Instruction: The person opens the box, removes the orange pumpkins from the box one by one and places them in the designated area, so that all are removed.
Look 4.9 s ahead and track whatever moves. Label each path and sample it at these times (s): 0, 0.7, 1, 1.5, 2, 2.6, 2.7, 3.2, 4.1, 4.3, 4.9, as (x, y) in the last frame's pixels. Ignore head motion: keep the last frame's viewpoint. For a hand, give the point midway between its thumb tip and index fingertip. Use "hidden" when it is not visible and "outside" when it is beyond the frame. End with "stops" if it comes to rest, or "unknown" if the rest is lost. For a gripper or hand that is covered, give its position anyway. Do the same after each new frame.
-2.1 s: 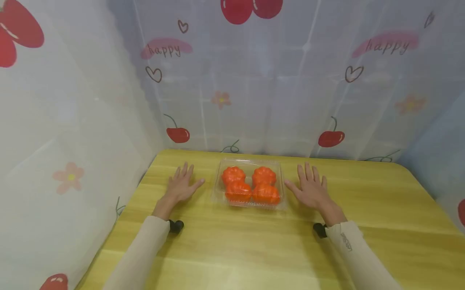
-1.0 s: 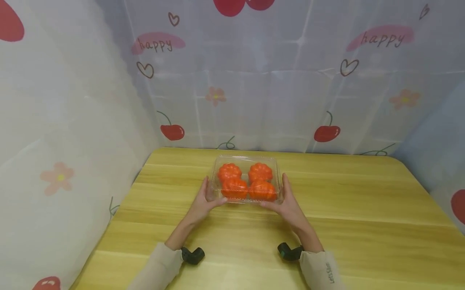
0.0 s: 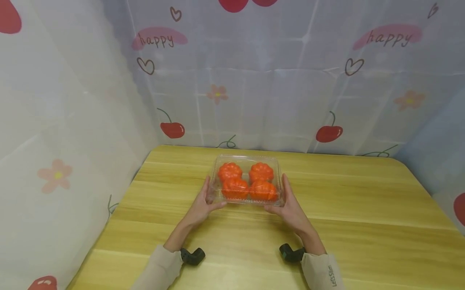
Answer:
clear plastic clamshell box: (246, 180) (245, 179) (246, 179) (247, 179) (247, 179) (246, 178) (247, 175) (246, 169) stops
right hand: (275, 189) (277, 188) (276, 187) (278, 187) (278, 188) (276, 188) (275, 190) (273, 190) (255, 183) (255, 185) (258, 190)

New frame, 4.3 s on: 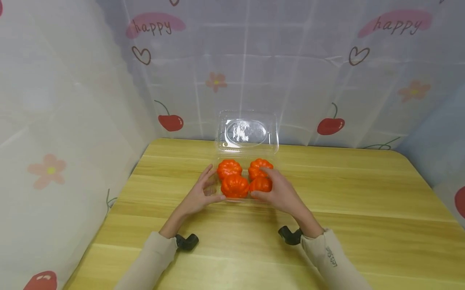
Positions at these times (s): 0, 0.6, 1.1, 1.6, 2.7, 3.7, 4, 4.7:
clear plastic clamshell box: (246, 164) (247, 165) (247, 165) (247, 165) (249, 170) (250, 174) stops
small orange pumpkin: (262, 186) (261, 187) (262, 187) (264, 187) (267, 186) (274, 189) (278, 189) (292, 186)
right hand: (257, 181) (259, 185) (260, 186) (264, 186) (270, 187) (278, 190) (282, 189) (296, 186)

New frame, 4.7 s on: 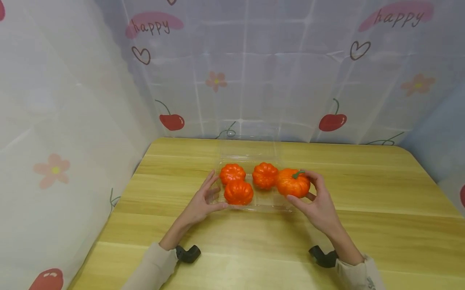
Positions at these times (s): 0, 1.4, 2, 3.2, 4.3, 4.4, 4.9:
small orange pumpkin: (293, 184) (310, 180) stops
right hand: (297, 184) (313, 180) (313, 183) (313, 180) (240, 184) stops

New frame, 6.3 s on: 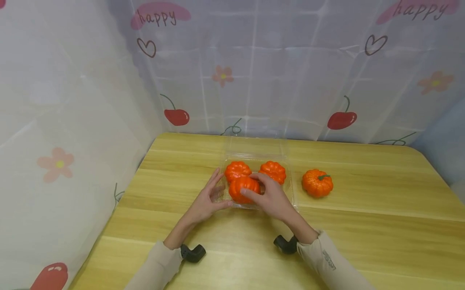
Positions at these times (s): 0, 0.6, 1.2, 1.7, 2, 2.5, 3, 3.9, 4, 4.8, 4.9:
small orange pumpkin: (244, 190) (249, 189) (258, 191) (266, 192) (269, 192) (282, 192) (302, 193) (345, 194) (348, 193) stops
right hand: (246, 184) (252, 186) (260, 190) (267, 192) (272, 192) (288, 190) (304, 191) (350, 191) (352, 191) stops

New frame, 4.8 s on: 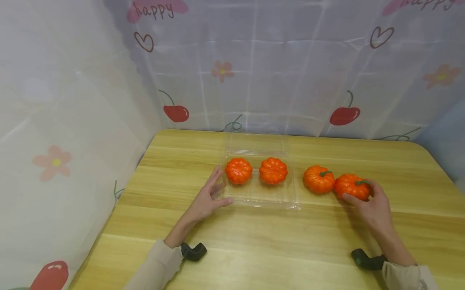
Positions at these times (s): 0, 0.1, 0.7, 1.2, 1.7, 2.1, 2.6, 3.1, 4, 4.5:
small orange pumpkin: (273, 171) (273, 171) (273, 171) (273, 171) (273, 171) (273, 171) (272, 170) (272, 177) (271, 182) (271, 182)
right hand: (357, 185) (357, 185) (356, 185) (366, 184) (331, 182) (299, 176) (275, 162) (274, 168) (272, 174) (273, 175)

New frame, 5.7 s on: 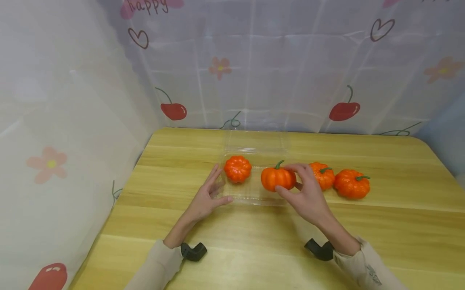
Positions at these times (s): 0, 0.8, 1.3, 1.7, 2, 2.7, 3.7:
small orange pumpkin: (278, 179) (285, 180) (292, 183) (300, 187) (306, 191) (318, 198) (325, 203)
right hand: (280, 178) (287, 181) (294, 184) (302, 187) (310, 191) (322, 198) (330, 202)

